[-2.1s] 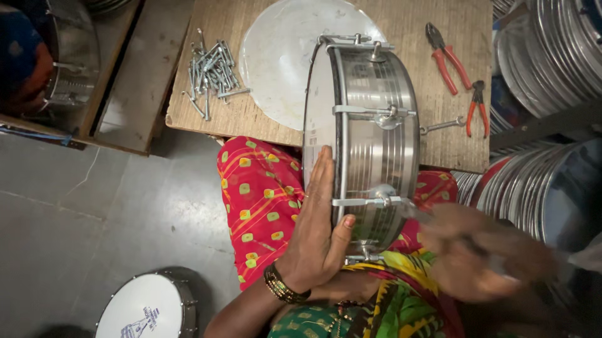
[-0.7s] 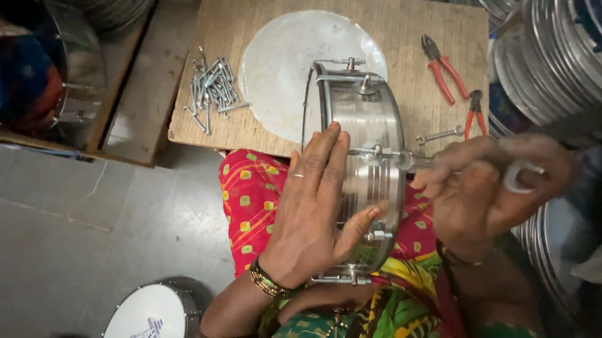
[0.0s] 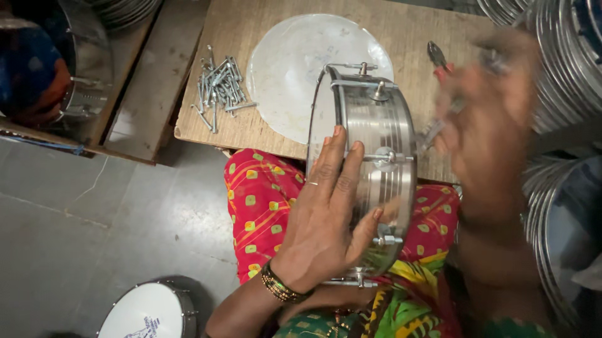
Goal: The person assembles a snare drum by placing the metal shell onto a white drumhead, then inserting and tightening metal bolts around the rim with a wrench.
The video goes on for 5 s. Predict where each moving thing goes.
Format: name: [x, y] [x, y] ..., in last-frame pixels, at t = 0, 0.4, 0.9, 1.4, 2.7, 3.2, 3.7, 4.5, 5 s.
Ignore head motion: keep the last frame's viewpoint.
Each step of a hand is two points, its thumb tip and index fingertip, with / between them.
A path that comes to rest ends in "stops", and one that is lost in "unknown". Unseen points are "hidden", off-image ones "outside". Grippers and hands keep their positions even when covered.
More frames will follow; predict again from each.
steel snare drum: [362, 172] [361, 165] [359, 169] [359, 167] [366, 174] [365, 180] [364, 185] [367, 204] [366, 191]
large open-ended steel wrench: [458, 101] [448, 191] [458, 117] [431, 122] [472, 163] [433, 120] [429, 147] [422, 142] [461, 132]
left hand: [375, 209]/[352, 142] [376, 207]/[351, 140] [350, 204]/[345, 145] [347, 205]/[345, 145] [341, 208]/[344, 144] [343, 210]/[343, 147] [340, 215]/[343, 154] [341, 221]/[342, 160] [341, 214]/[340, 153]
right hand: [462, 68]/[472, 51] [420, 185]/[432, 180] [454, 101]/[462, 78] [427, 102]/[428, 81] [470, 141]/[504, 129] [441, 92]/[447, 70] [423, 134]/[438, 114] [417, 129]/[429, 107] [461, 104]/[478, 82]

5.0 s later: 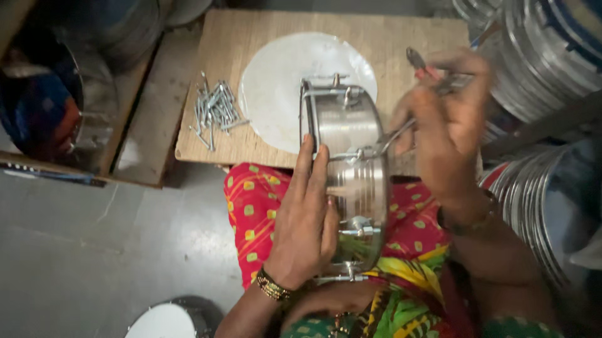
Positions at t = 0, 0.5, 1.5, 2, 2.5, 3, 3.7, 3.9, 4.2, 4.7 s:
steel snare drum: [345, 178] [342, 156] [344, 159] stops
large open-ended steel wrench: [420, 115] [405, 119] [431, 116] [392, 106] [391, 141] [439, 127] [441, 107] [407, 142] [389, 101] [403, 117]
left hand: [326, 203]/[318, 145] [328, 189]/[320, 133] [330, 189]/[322, 131] [331, 192]/[323, 135] stops
right hand: [417, 90]/[429, 70] [401, 110]/[419, 94] [426, 106]/[454, 81] [387, 85]/[393, 68] [381, 128]/[391, 121] [430, 117]/[450, 99] [431, 93]/[453, 64] [400, 125]/[405, 113] [384, 80]/[390, 61] [394, 106]/[406, 88]

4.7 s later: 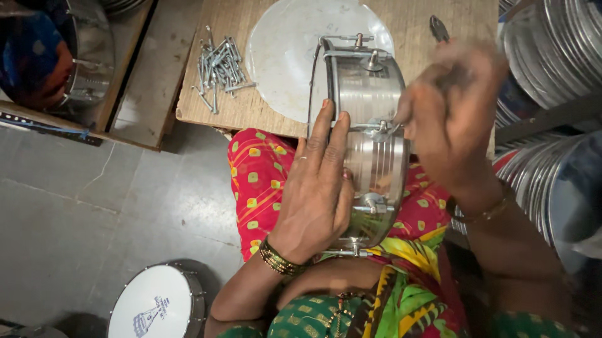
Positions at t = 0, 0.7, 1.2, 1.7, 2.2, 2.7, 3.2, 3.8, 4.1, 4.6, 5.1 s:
steel snare drum: [359, 144] [355, 149] [355, 150] [355, 157] [355, 149] [355, 145] [358, 148] [357, 146] [359, 151] [356, 146] [356, 145]
large open-ended steel wrench: [430, 97] [417, 136] [470, 99] [405, 91] [426, 127] [478, 99] [414, 83] [416, 83] [437, 83] [432, 99] [460, 123]
left hand: [342, 178]/[338, 113] [341, 181]/[336, 117] [341, 183]/[338, 120] [341, 187]/[336, 124] [342, 183]/[338, 118] [342, 183]/[338, 117] [342, 182]/[339, 117] [342, 183]/[340, 118] [341, 179]/[323, 116] [339, 180]/[312, 120] [340, 178]/[314, 120]
right hand: [421, 84]/[439, 63] [408, 126]/[417, 120] [460, 76]/[487, 53] [403, 61]/[408, 31] [427, 101]/[458, 65] [452, 78]/[499, 40] [411, 50]/[418, 22] [408, 70]/[421, 40] [434, 51]/[453, 14] [428, 82]/[455, 52] [458, 99]/[493, 83]

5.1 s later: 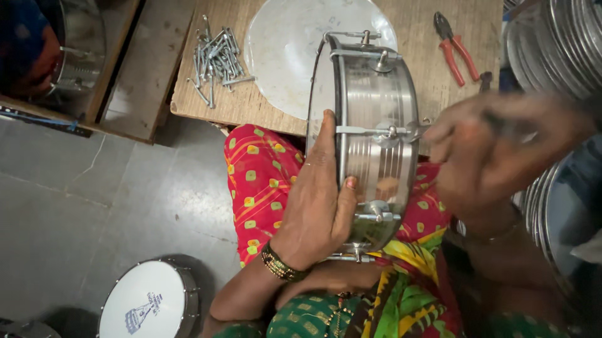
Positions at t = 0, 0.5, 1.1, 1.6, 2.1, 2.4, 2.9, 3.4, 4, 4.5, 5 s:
large open-ended steel wrench: [475, 128] [403, 87] [441, 112] [478, 112] [422, 88] [461, 114] [418, 87] [460, 143] [435, 90] [435, 88] [450, 126]
left hand: [346, 179]/[321, 119] [345, 181]/[320, 123] [344, 183]/[319, 122] [346, 184]/[321, 123] [347, 184]/[320, 125] [346, 184]/[319, 124] [349, 184]/[324, 124] [348, 190]/[324, 128] [345, 189]/[320, 128] [348, 188]/[323, 127] [343, 191]/[320, 131]
right hand: [473, 102]/[513, 87] [399, 45]/[396, 29] [441, 96]/[448, 74] [474, 91]/[506, 69] [422, 50]/[417, 31] [451, 87]/[464, 62] [420, 51]/[413, 35] [460, 119]/[486, 103] [436, 56]/[437, 31] [437, 60]/[438, 38] [464, 97]/[481, 78]

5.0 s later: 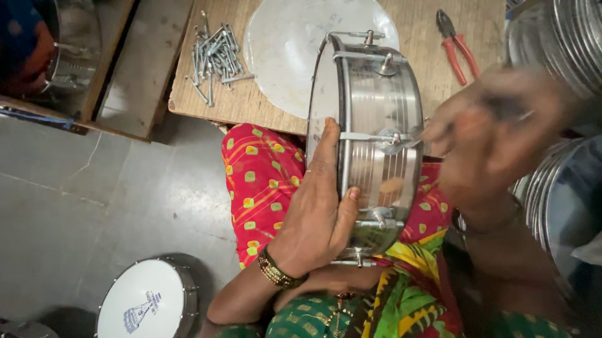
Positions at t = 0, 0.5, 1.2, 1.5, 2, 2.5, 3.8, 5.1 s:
steel snare drum: [365, 146] [370, 140] [366, 138] [367, 146] [373, 167] [362, 166] [360, 120] [357, 131]
large open-ended steel wrench: [459, 125] [431, 78] [451, 130] [434, 86] [471, 119] hidden hidden [445, 202]
left hand: [348, 190]/[324, 129] [351, 188]/[326, 126] [349, 190]/[327, 130] [351, 186]/[326, 128] [339, 205]/[324, 136] [313, 146]/[311, 129] [365, 155]/[349, 92] [349, 162]/[318, 107]
right hand: [473, 95]/[492, 76] [427, 44]/[424, 26] [458, 106]/[480, 82] [445, 41]/[443, 24] [470, 118]/[470, 110] [405, 152]/[399, 148] [411, 98]/[401, 98] [446, 192]/[483, 202]

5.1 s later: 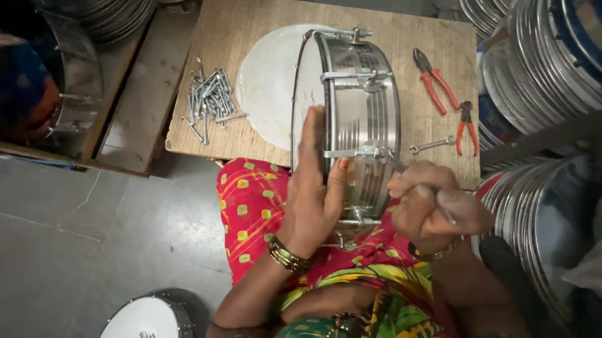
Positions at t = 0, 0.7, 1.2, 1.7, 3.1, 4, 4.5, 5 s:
large open-ended steel wrench: [423, 190] [464, 121] [419, 114] [425, 185] [408, 100] [426, 96] [430, 142] [452, 123]
left hand: [341, 162]/[312, 116] [339, 158]/[315, 144] [341, 161]/[316, 148] [341, 160]/[315, 148] [338, 157]/[315, 141] stops
right hand: [425, 183]/[453, 185] [463, 104]/[489, 89] [421, 93]/[435, 74] [427, 168]/[456, 172] [413, 62]/[427, 38] [432, 63]/[443, 40] [438, 126]/[459, 113] [450, 94]/[473, 69]

